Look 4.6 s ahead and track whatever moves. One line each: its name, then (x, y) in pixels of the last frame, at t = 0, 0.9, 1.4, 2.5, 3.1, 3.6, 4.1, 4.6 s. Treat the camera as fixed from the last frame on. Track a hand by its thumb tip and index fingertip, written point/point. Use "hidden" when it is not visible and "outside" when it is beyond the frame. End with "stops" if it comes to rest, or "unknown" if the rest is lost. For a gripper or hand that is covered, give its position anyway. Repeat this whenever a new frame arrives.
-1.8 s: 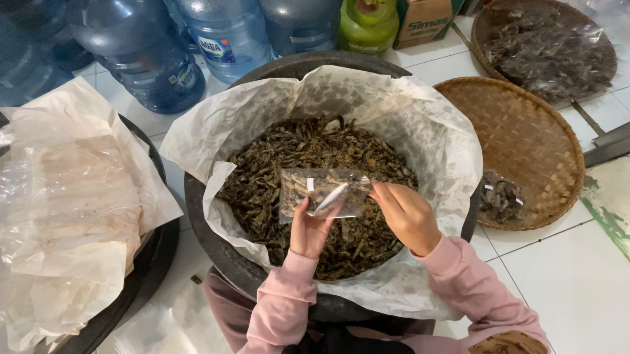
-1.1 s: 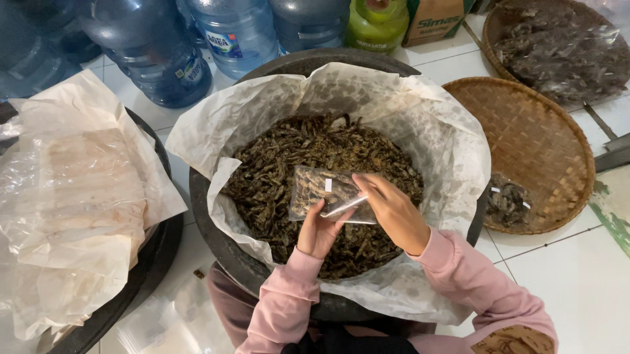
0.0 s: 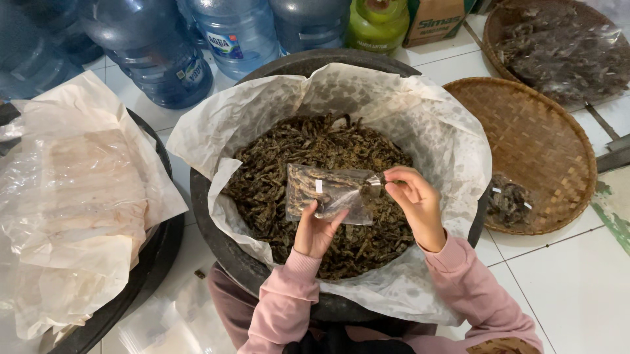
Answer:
clear plastic bag packed with fried snacks: (331, 195) (336, 198) (372, 224) (551, 209) stops
left hand: (314, 201)/(326, 192) (328, 206)/(340, 197) (362, 242)/(367, 223) (332, 252)/(334, 249) (300, 229)/(298, 221) (214, 224)/(207, 209) (197, 220)/(192, 207) (194, 221)/(191, 211)
right hand: (389, 187)/(388, 175) (391, 181)/(368, 176) (404, 227)/(412, 213) (567, 215)/(578, 228) (559, 225)/(569, 243) (546, 284)/(554, 282) (495, 236)/(498, 231) (321, 270)/(326, 247)

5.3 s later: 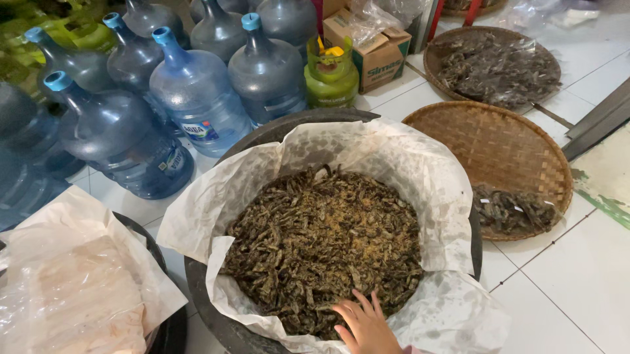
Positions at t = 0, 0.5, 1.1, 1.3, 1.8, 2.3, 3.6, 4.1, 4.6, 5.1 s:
clear plastic bag with white sticker: hidden (327, 275) (364, 213) (365, 215) (359, 246) (332, 237) (322, 269) (296, 224) (290, 240) (324, 253)
left hand: (209, 308)/(208, 301) (298, 316)/(305, 313) (317, 228)/(320, 224) (322, 226)/(318, 213) (384, 276)/(337, 223) (343, 267)/(315, 211) (325, 240)/(323, 238) (358, 251)/(356, 234) (274, 250)/(253, 212) (336, 266)/(307, 229)
right hand: (337, 326)/(337, 310) (379, 346)/(366, 305) (446, 215)/(437, 204) (429, 222)/(421, 217) (377, 250)/(378, 245) (339, 239)/(336, 238) (342, 264)/(327, 260) (333, 253)/(319, 236) (331, 271)/(319, 238) (337, 281)/(319, 265)

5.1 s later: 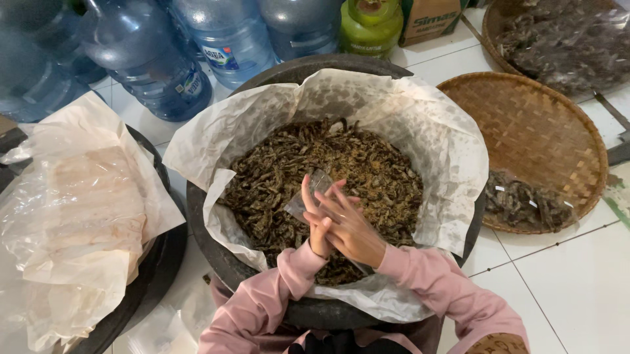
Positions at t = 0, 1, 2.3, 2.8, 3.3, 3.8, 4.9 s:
clear plastic bag with white sticker: (317, 205) (337, 238) (331, 230) (312, 203) (315, 209) (288, 197) (276, 195)
thin fried snack strip: hidden hidden hidden (365, 211) (316, 204) hidden hidden
left hand: (325, 219)/(307, 179) (315, 201)/(334, 189) (300, 194)/(322, 179) (265, 187)/(279, 180) (284, 192)/(297, 187) (242, 184)/(260, 172) (229, 185)/(248, 175)
right hand: (324, 234)/(309, 215) (333, 245)/(330, 233) (291, 220)/(291, 212) (374, 212)/(384, 204) (330, 225)/(318, 209) (345, 238)/(332, 234) (328, 202)/(332, 200)

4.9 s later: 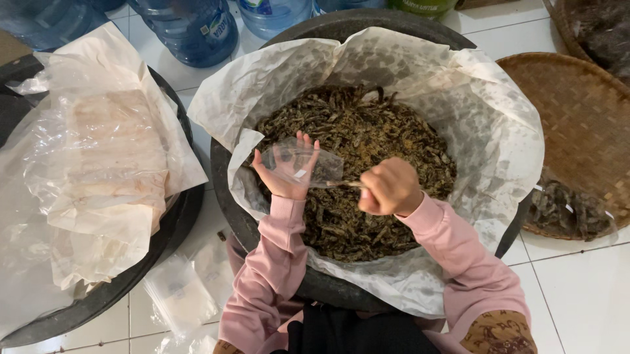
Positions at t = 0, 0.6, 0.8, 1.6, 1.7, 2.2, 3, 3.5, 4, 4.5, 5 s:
clear plastic bag with white sticker: (303, 165) (298, 161) (295, 161) (320, 166) (321, 166) (307, 160) (273, 157) (259, 160) (261, 159) (300, 164) (337, 172)
speckled fried snack strip: hidden hidden hidden (368, 197) (355, 191) (303, 163) hidden hidden hidden hidden hidden
long curved golden fried strip: hidden hidden hidden hidden hidden hidden hidden hidden hidden (345, 208) (357, 234)
left hand: (256, 149)/(276, 139) (252, 150)/(271, 136) (250, 150)/(270, 137) (276, 145)/(295, 134) (278, 145)/(296, 134) (271, 146)/(294, 138) (226, 151)/(255, 122) (212, 158)/(243, 120) (215, 155)/(247, 120) (253, 147)/(286, 127) (296, 147)/(337, 143)
right hand: (363, 183)/(368, 181) (329, 149)/(325, 142) (310, 157)/(296, 148) (386, 215)/(396, 206) (372, 211)/(381, 203) (326, 189)/(299, 167) (344, 186)/(342, 187) (292, 191)/(275, 169) (293, 189)/(294, 180) (357, 211)/(361, 207) (382, 255)/(385, 256)

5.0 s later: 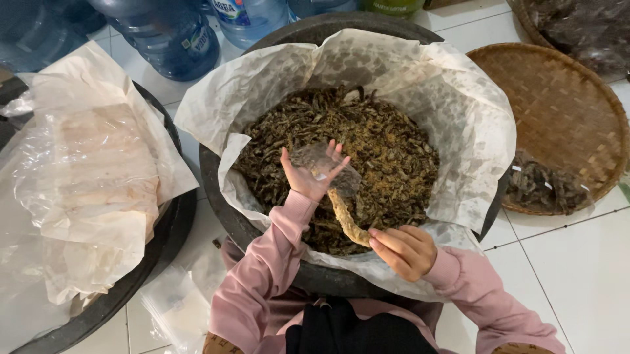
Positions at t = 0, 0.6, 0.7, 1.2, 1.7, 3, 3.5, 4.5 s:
clear plastic bag with white sticker: (325, 168) (321, 160) (321, 159) (308, 157) (315, 162) (313, 171) (307, 169) (296, 162)
long curved golden fried strip: (346, 220) (325, 168) (324, 165) (314, 158) (321, 160) (320, 166) (313, 163) (307, 154)
curled fried snack strip: hidden hidden hidden hidden hidden hidden (353, 189) (310, 164)
left hand: (283, 147)/(323, 141) (280, 141)/(306, 135) (277, 140)/(309, 132) (271, 140)/(292, 126) (278, 145)/(308, 137) (273, 148)/(311, 139) (266, 151)/(304, 142) (262, 148)/(285, 133)
right hand: (372, 239)/(374, 238) (338, 193)/(333, 184) (340, 188)/(334, 179) (338, 180)/(330, 169) (345, 179)/(336, 164) (358, 203)/(362, 193) (375, 196)/(375, 180) (317, 186)/(308, 171)

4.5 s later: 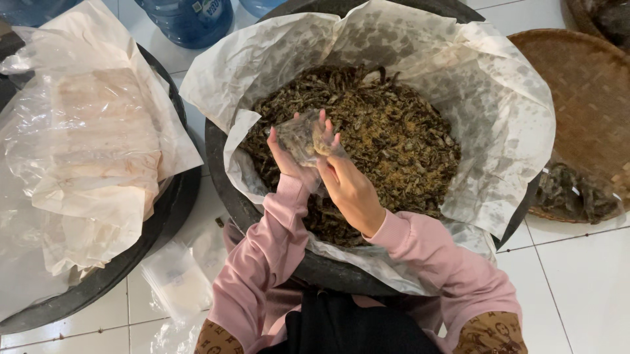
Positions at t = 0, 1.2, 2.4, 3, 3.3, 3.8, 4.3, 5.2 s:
clear plastic bag with white sticker: (308, 146) (310, 146) (302, 144) (305, 140) (306, 138) (300, 139) (299, 136) (303, 132)
small bunch of fried strips: hidden hidden (359, 174) (331, 154) (319, 152) (325, 151) (316, 141) hidden
left hand: (273, 128)/(298, 112) (273, 127)/(310, 109) (263, 130)/(297, 112) (266, 128)/(301, 111) (271, 125)/(305, 107) (261, 129)/(296, 109) (268, 128)/(303, 108) (266, 127)/(309, 101)
right hand: (329, 174)/(321, 158) (368, 145)/(361, 141) (382, 184)/(382, 172) (351, 164)/(349, 150) (345, 159)/(332, 143) (351, 153)/(348, 147) (326, 159)/(320, 148) (302, 166)/(291, 150)

